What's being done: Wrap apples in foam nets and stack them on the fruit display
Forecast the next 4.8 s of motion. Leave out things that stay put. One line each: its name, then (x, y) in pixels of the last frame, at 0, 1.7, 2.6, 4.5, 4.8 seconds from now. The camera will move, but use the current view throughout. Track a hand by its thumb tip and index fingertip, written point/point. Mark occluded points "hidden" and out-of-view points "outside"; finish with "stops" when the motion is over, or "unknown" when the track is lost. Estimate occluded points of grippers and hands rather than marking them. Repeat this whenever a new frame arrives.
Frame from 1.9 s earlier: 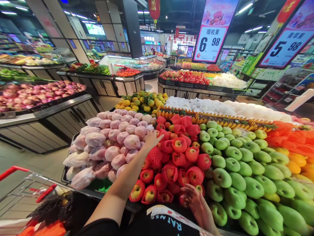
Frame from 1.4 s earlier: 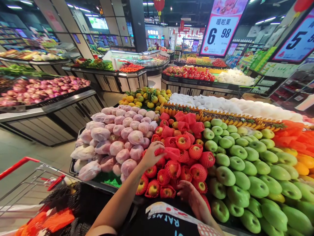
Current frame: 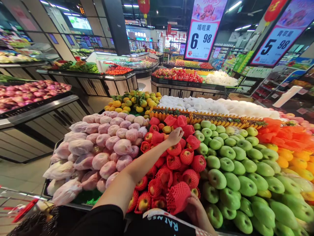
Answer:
red apple: hidden hidden (178, 202) (174, 180) (154, 134)
red foam net: (178, 198) (175, 217) (184, 219) (175, 186) (155, 137)
right hand: (187, 198)/(184, 193) (176, 205)/(175, 205) (185, 196)/(187, 197) (180, 196)/(181, 181) (181, 181)/(183, 170)

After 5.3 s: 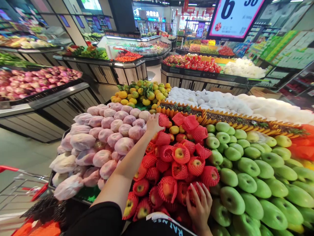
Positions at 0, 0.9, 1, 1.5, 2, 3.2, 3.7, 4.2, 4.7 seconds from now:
red apple: (162, 120) (165, 126) (165, 126) (165, 126) hidden hidden hidden hidden hidden
red foam net: (163, 121) (167, 127) stops
yellowish apple: (174, 130) (178, 132) (179, 132) (181, 133) (163, 161) outside (169, 222) (174, 211) (162, 211)
red foam net: (202, 151) (202, 151) (202, 151) (202, 151) (202, 151) (212, 226) (209, 235) outside outside
left hand: (164, 129)/(159, 116) (181, 141)/(187, 138) (181, 140)/(188, 135) (180, 139)/(183, 129) (153, 162)/(165, 160) outside (159, 227)/(169, 211) (167, 214)/(172, 202) outside/(169, 204)
right hand: (189, 194)/(190, 185) (190, 192)/(190, 185) (190, 192)/(190, 185) (194, 195)/(202, 183) (201, 153)/(204, 154) outside/(207, 220) outside/(206, 221) outside (161, 224)/(167, 211)

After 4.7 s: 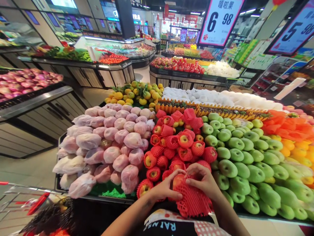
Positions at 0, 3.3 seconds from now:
yellowish apple: (179, 182) (181, 165)
red foam net: (193, 199) (176, 168)
left hand: (180, 200)/(184, 175) (184, 177)/(177, 157)
right hand: (185, 182)/(187, 175) (191, 177)/(196, 160)

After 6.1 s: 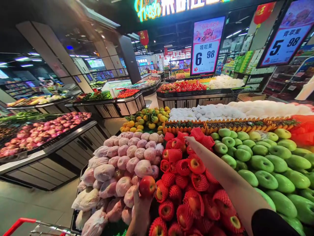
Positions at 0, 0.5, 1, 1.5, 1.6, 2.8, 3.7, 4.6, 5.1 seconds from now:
red apple: hidden (165, 184) (178, 197) (195, 215) (197, 220) (210, 231) outside (179, 185) (177, 128)
red foam net: hidden (188, 156) outside (209, 231) (208, 233) (211, 227) outside (183, 187) (178, 128)

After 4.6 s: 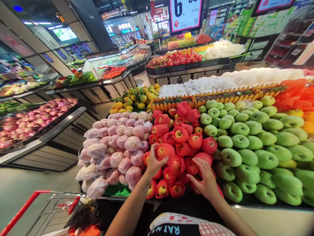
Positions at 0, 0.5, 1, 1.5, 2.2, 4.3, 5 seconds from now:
red apple: (162, 152) (162, 103) hidden hidden hidden hidden hidden
red foam net: (165, 153) (163, 102) (165, 108) stops
red apple: (173, 112) (173, 112) (173, 112) (173, 112) hidden (172, 159) (196, 186)
red foam net: hidden hidden hidden hidden hidden (207, 176) (210, 221)
left hand: (167, 156)/(159, 146) (166, 108)/(160, 100) (167, 114)/(164, 105) (168, 113)/(163, 108) (177, 113)/(176, 109) (164, 159)/(169, 155) (194, 188)/(209, 188)
right hand: (189, 174)/(191, 160) (193, 166)/(196, 156) (194, 164)/(195, 156) (196, 161)/(195, 156) (198, 161)/(197, 156) (203, 181)/(208, 183) (205, 211)/(199, 198)

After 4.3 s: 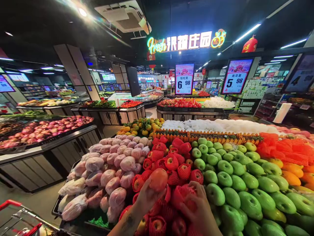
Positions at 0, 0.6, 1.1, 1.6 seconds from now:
red apple: (158, 180) (173, 202) (168, 198) (164, 203)
red foam net: (184, 197) outside (175, 234) (174, 216)
left hand: (152, 178)/(157, 176) (170, 202)/(183, 208) (164, 198)/(176, 202) (167, 221)/(172, 198)
right hand: (180, 201)/(184, 206) (175, 226)/(173, 218) (169, 226)/(170, 217) (170, 203)/(176, 205)

